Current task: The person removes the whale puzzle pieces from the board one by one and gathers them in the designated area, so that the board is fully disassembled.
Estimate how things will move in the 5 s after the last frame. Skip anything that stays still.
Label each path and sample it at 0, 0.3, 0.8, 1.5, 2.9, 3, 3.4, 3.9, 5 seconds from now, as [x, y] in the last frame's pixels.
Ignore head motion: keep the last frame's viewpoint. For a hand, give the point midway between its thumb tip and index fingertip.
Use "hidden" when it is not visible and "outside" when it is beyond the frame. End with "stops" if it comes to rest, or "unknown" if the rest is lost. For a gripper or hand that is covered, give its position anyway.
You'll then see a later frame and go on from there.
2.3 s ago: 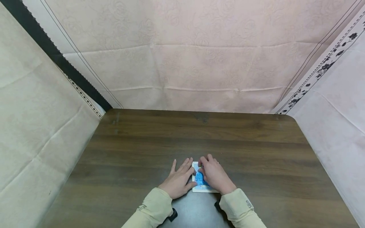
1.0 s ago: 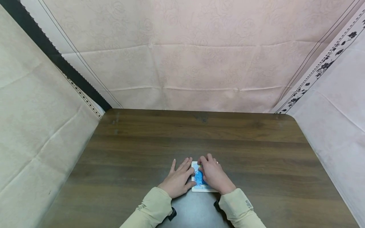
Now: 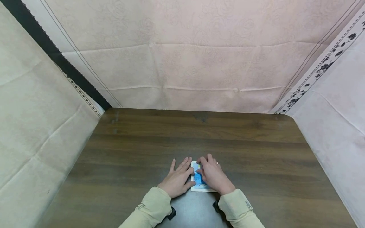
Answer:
light blue corner puzzle piece: [196, 167] [197, 167] [197, 168] [208, 163] [235, 167] stops
right hand: [196, 167] [196, 167] [196, 168] [208, 161] [237, 167] stops

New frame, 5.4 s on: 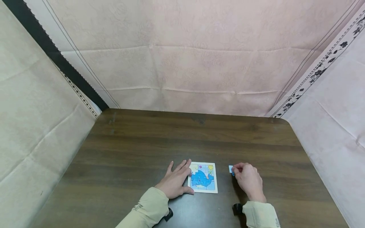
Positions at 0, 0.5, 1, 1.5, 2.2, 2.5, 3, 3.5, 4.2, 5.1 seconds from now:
right hand: [232, 170] [215, 169] [201, 170] [201, 172] [201, 171] [201, 170] [201, 169] [202, 169] [203, 167] [209, 166]

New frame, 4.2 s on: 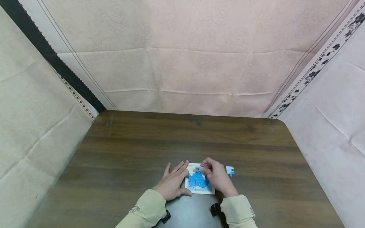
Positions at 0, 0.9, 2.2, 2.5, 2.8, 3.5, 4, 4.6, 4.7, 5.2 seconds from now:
puzzle piece with pink spot: [200, 169] [203, 168] [244, 170] stops
left hand: [189, 187] [189, 177] unknown
right hand: [200, 169] [206, 167] [247, 168] stops

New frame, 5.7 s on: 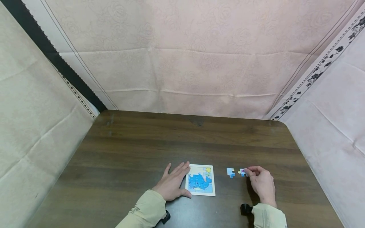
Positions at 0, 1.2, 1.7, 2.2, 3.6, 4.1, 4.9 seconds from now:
right hand: [246, 170] [246, 171] [245, 171] [249, 170] [212, 173] [207, 175] [206, 176]

